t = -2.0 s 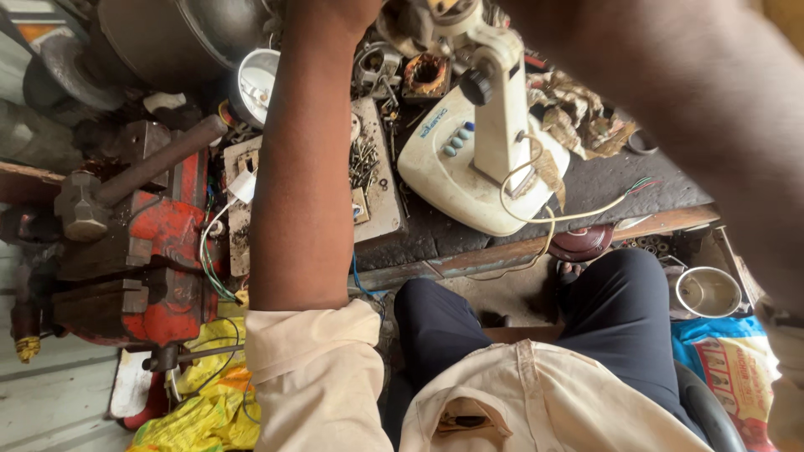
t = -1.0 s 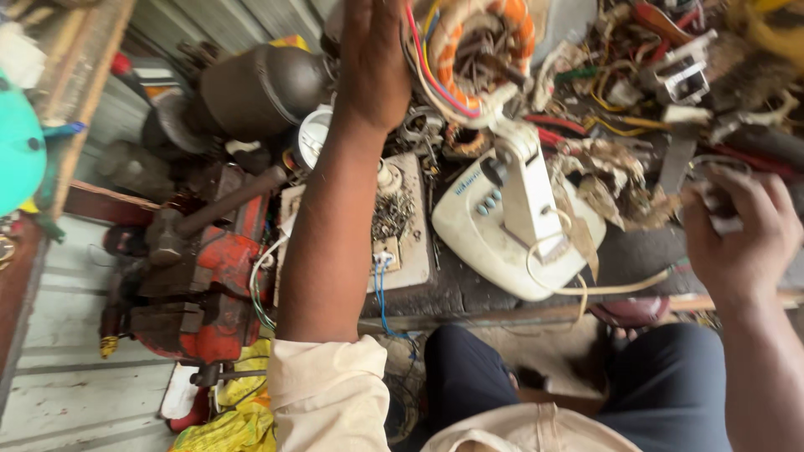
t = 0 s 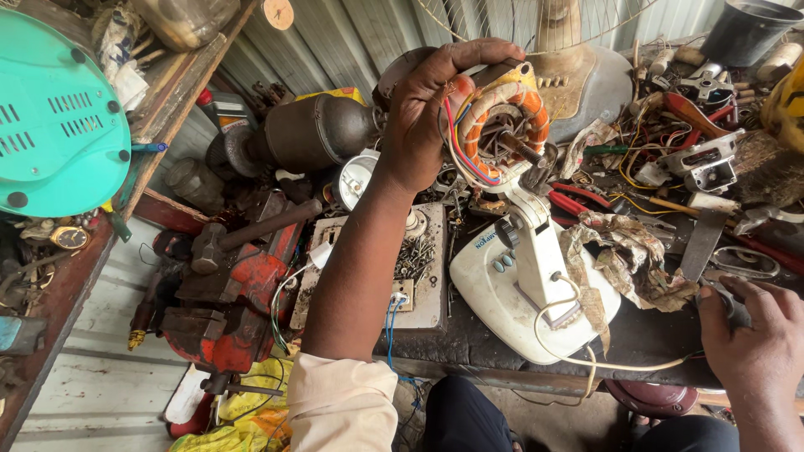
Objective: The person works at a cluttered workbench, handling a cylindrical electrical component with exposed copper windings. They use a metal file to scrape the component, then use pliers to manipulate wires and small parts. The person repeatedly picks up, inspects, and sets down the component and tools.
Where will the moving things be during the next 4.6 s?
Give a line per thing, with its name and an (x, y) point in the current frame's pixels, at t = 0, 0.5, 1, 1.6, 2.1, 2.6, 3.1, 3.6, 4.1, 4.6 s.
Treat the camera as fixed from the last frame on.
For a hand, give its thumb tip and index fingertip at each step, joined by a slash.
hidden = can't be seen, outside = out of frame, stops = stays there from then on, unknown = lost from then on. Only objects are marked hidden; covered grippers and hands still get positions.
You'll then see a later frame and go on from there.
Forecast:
fan motor housing with orange windings: (500, 123) (500, 124) (475, 133) (447, 137) (464, 131) (468, 129) (469, 128) (469, 129) (445, 133) (452, 133)
cylindrical metal rotor with shaft: (505, 136) (504, 136) (475, 134) (447, 137) (461, 129) (468, 129) (469, 128) (469, 129) (449, 130) (455, 130)
left hand: (465, 79)/(500, 64) (463, 79)/(505, 59) (424, 90)/(458, 76) (398, 99)/(430, 78) (406, 84)/(435, 84) (419, 90)/(423, 91) (419, 82)/(443, 79) (418, 76)/(461, 72) (397, 69)/(443, 73) (399, 70)/(447, 74)
right hand: (712, 301)/(730, 298) (713, 299)/(728, 297) (711, 301)/(729, 301) (714, 321)/(732, 315) (708, 316)/(721, 306) (712, 321)/(729, 312) (715, 319)/(727, 312) (716, 320)/(727, 315) (710, 329)/(726, 322) (714, 327)/(728, 320)

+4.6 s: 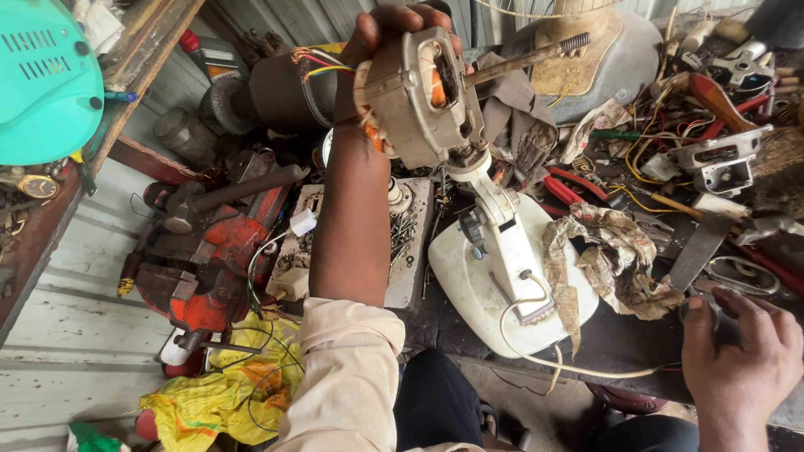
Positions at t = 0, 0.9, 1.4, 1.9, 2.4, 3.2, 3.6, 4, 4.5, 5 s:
fan motor housing with orange windings: (421, 100) (457, 110) (456, 102) (457, 112) (459, 106) (458, 100) (455, 105) (454, 102) (447, 109) (411, 104)
cylindrical metal rotor with shaft: (425, 97) (460, 120) (460, 116) (464, 123) (468, 116) (459, 112) (458, 117) (459, 116) (462, 120) (459, 100)
left hand: (358, 23)/(413, 28) (417, 61)/(427, 53) (417, 63)/(417, 68) (418, 55)/(401, 70) (419, 51)/(396, 73) (412, 50)/(397, 69) (409, 52)/(393, 69) (407, 51)/(394, 65) (418, 42)/(384, 54) (386, 33)/(361, 35)
right hand: (703, 318)/(720, 313) (695, 279)/(711, 278) (690, 274)/(712, 270) (689, 271)/(710, 270) (686, 272)/(706, 270) (701, 279)/(717, 276) (700, 278)/(718, 278) (701, 278)/(719, 276) (670, 274)/(697, 269) (458, 98)/(527, 124)

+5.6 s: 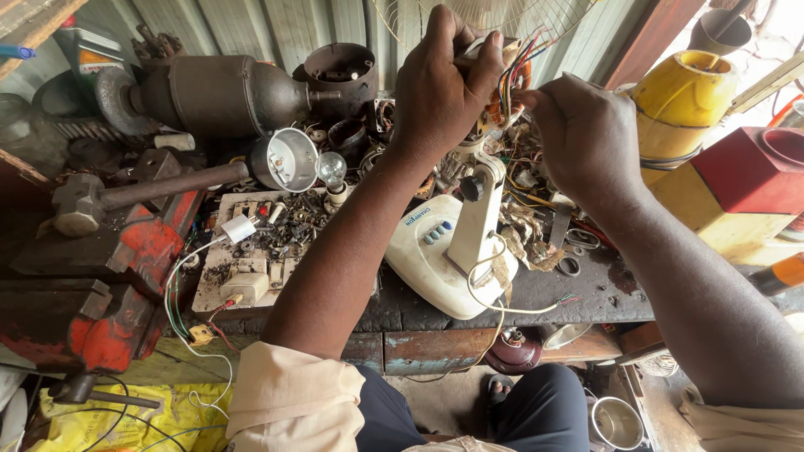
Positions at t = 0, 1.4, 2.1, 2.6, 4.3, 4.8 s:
fan motor housing with orange windings: (498, 85) (498, 91) (497, 92) (498, 93) hidden (496, 144)
cylindrical metal rotor with shaft: (515, 97) (517, 102) (521, 106) (524, 107) (609, 315) (579, 327)
right hand: (526, 95)/(540, 110) (525, 126)/(553, 83) (511, 127)/(521, 74) (511, 118)/(530, 78) (630, 340)/(632, 303) (604, 347)/(589, 314)

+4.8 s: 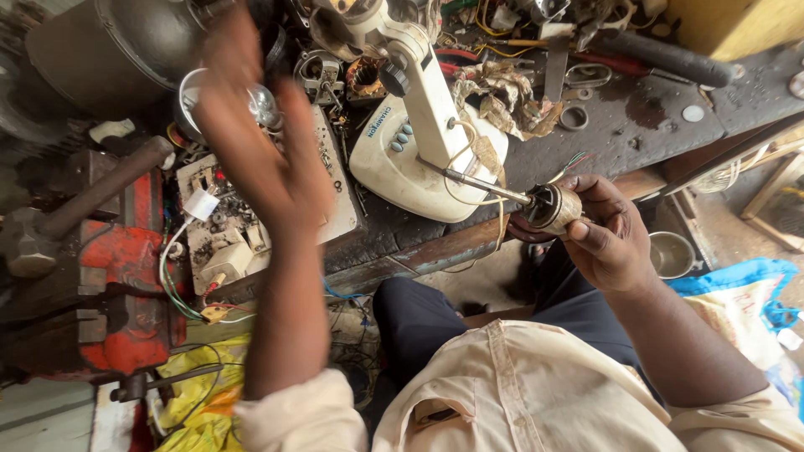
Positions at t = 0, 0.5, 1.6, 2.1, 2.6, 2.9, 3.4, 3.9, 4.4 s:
cylindrical metal rotor with shaft: (553, 208) (520, 226) (488, 254) (381, 301) (381, 306) (379, 303) (374, 306) (374, 312) (385, 331)
small metal washer: (337, 186) (337, 186) (337, 186) (337, 186) (337, 186) (337, 186) (332, 161) (428, 239) (442, 265)
left hand: (308, 99)/(264, 61) (475, 244)/(473, 228) (482, 297)/(472, 252) (388, 311)/(383, 285) (397, 322)/(381, 287) (394, 319)/(377, 282) (391, 321)/(371, 283) (393, 332)/(362, 288) (406, 350)/(372, 302)
right hand: (581, 228)/(565, 188) (541, 249)/(538, 208) (499, 276)/(515, 245) (405, 289)/(398, 260) (314, 156)/(311, 154) (328, 167)/(324, 165) (327, 167)/(325, 164) (424, 249)/(417, 239) (441, 276)/(430, 262)

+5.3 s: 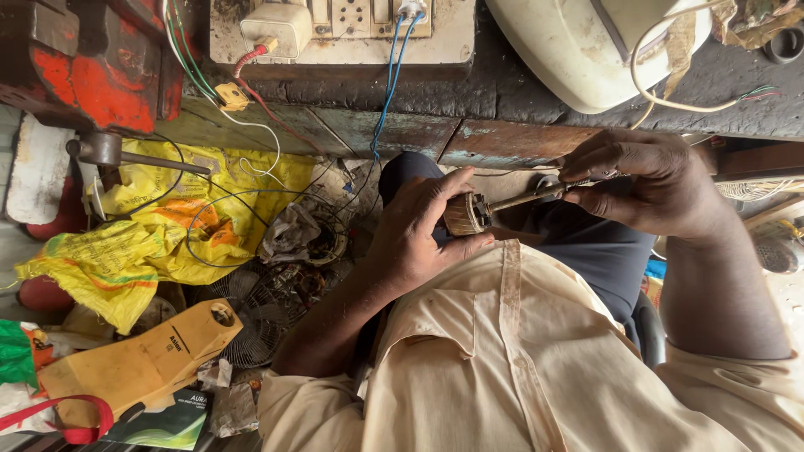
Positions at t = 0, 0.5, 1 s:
small metal washer: (564, 187) (554, 193) (516, 209)
left hand: (488, 242)/(468, 166) (490, 243)/(471, 169) (502, 245)/(486, 172)
right hand: (580, 203)/(578, 175) (569, 205)/(566, 189) (528, 222)/(520, 206)

